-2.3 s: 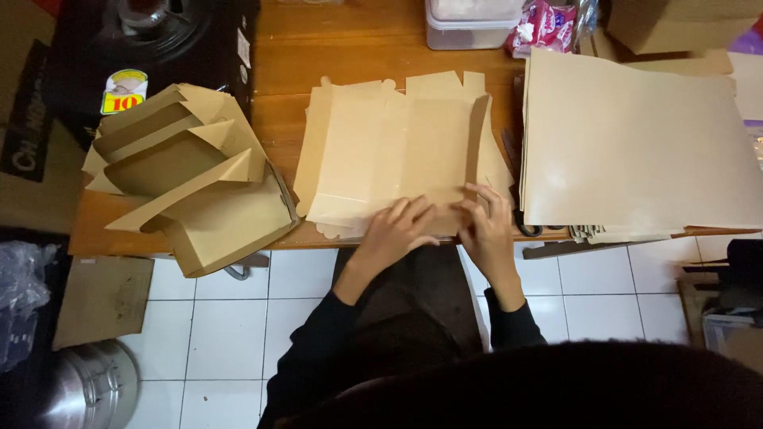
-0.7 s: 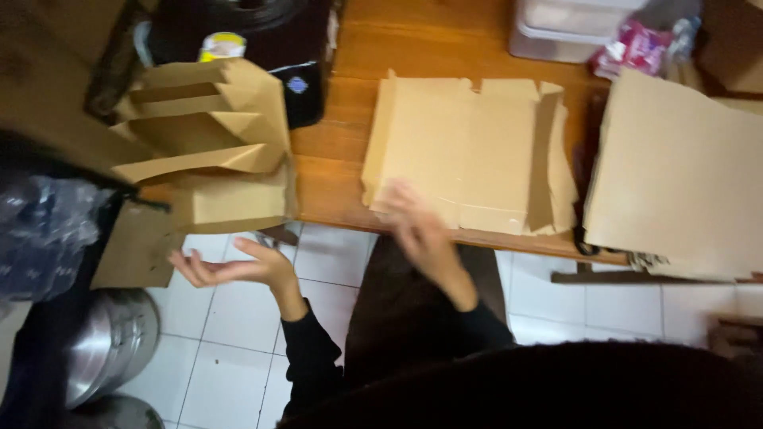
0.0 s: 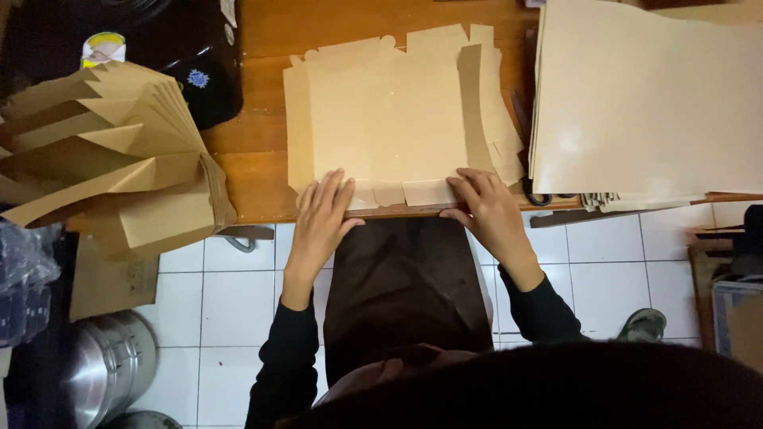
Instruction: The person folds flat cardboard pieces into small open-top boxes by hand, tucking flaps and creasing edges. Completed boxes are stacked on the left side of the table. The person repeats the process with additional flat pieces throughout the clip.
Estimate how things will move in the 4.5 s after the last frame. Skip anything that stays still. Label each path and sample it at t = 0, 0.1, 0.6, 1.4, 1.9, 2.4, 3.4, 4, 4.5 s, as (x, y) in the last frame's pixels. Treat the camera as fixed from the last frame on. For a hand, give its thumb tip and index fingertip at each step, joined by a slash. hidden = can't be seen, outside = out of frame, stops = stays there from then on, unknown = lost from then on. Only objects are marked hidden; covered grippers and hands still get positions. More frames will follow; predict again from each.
die-cut brown cardboard box blank: (390, 125) (392, 126) (386, 126) (386, 130) (386, 129) (382, 132) (383, 126) (372, 125) (384, 131)
left hand: (364, 223)/(354, 181) (359, 222)/(353, 188) (350, 169)/(340, 144) (344, 166)/(358, 147) (342, 165)/(357, 148) (304, 227)/(307, 181) (258, 191)/(249, 169) (389, 205)/(395, 174) (427, 226)/(401, 193)
right hand: (446, 212)/(449, 180) (446, 214)/(452, 180) (448, 200)/(447, 180) (383, 197)/(391, 187) (381, 179)/(386, 149) (381, 182)/(384, 153) (385, 190)/(389, 189) (405, 206)/(407, 166) (436, 211)/(441, 198)

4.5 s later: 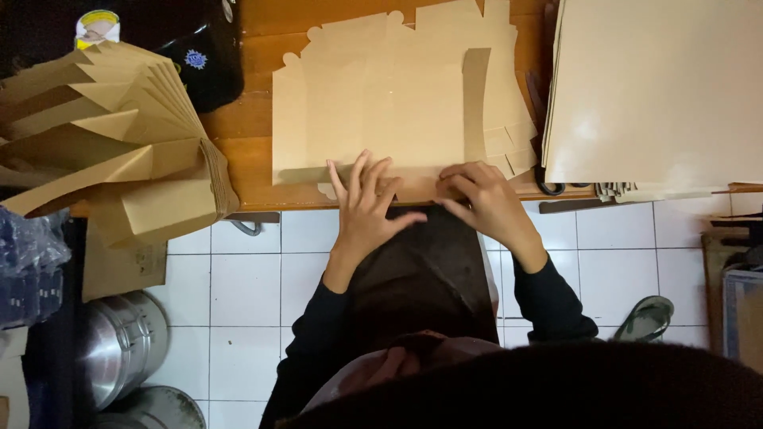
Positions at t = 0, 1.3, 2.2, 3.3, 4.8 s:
die-cut brown cardboard box blank: (381, 119) (382, 118) (387, 143) (385, 129) (379, 131)
left hand: (429, 217)/(401, 183) (414, 195)/(419, 179) (299, 170)/(274, 173) (437, 187)/(437, 190) (418, 164)/(420, 136)
right hand: (438, 202)/(443, 188) (422, 198)/(417, 160) (487, 119)/(491, 98) (480, 191)/(478, 183) (430, 180)/(444, 147)

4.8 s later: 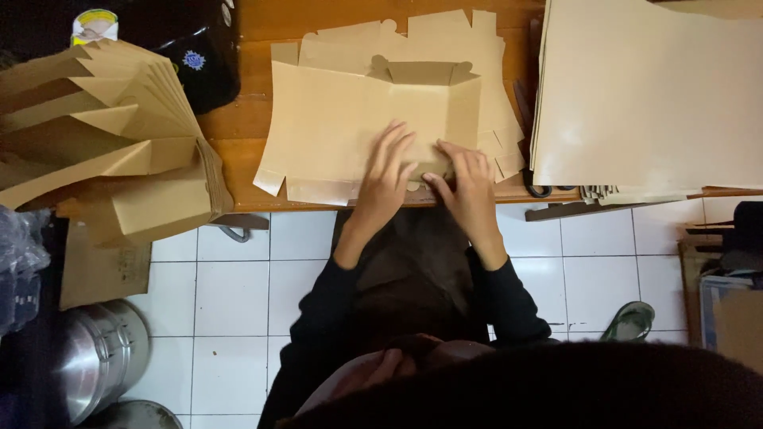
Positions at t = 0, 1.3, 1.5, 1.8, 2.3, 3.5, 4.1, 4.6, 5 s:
die-cut brown cardboard box blank: (376, 129) (395, 124) (394, 124) (398, 121) (398, 120) (388, 98) (400, 84) (408, 81) (408, 81)
left hand: (414, 161)/(416, 133) (363, 207)/(352, 181) (362, 176)/(348, 156) (362, 167)/(350, 139) (289, 204)/(299, 180) (337, 193)/(332, 190) (381, 168)/(378, 175) (382, 161)/(380, 160) (385, 161)/(383, 163)
right hand: (424, 177)/(438, 145) (459, 163)/(473, 161) (460, 163)/(473, 156) (445, 165)/(460, 138) (373, 193)/(364, 182) (406, 164)/(393, 159) (396, 174)/(405, 179) (400, 172)/(401, 179) (397, 165)/(396, 173)

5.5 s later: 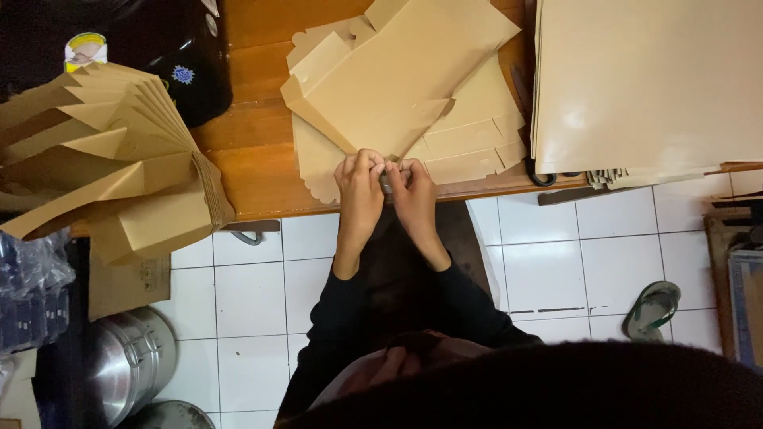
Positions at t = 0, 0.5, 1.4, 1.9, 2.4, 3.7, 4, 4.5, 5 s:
die-cut brown cardboard box blank: (398, 77) (396, 79) (396, 79) (395, 76) (396, 77) (402, 77) (401, 76) (357, 130) (344, 128)
left hand: (381, 164)/(381, 167) (381, 165)/(377, 166) (377, 162)/(379, 162) (375, 161)/(383, 159) (376, 163)/(384, 156) (398, 164)/(385, 166) (401, 162)/(394, 170) (372, 221)/(368, 214) (423, 198)/(419, 200)
right hand: (390, 163)/(396, 177) (386, 170)/(388, 173) (386, 171)/(387, 164) (389, 168)/(391, 166) (382, 164)/(387, 159) (398, 162)/(406, 144) (417, 157)/(426, 143) (445, 155)/(434, 134) (463, 170)/(463, 162)

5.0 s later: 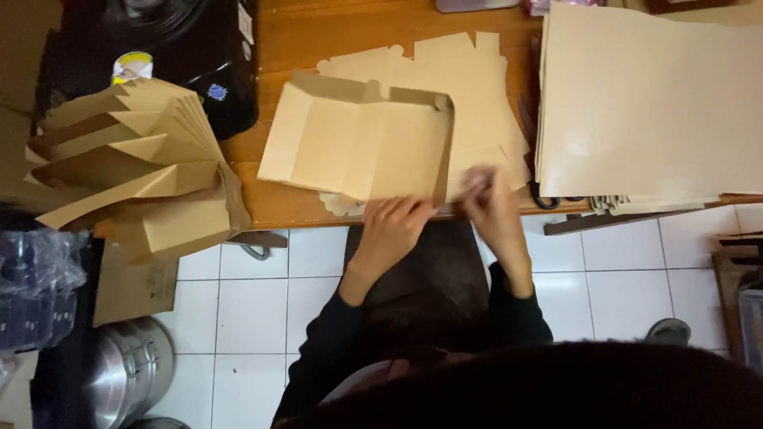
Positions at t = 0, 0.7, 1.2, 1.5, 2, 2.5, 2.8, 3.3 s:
die-cut brown cardboard box blank: (362, 143) (356, 143) (353, 133) (352, 126) (349, 119) (346, 125) stops
left hand: (433, 210)/(429, 212) (452, 141)/(447, 138) (439, 107)/(441, 101) (431, 82)/(436, 77) (433, 86)/(436, 79) (435, 96)/(438, 91) stops
right hand: (471, 186)/(471, 179) (441, 169)/(456, 168) (452, 109)/(450, 119) (445, 83)/(448, 90) (446, 86)/(445, 94) (445, 95)/(447, 102) stops

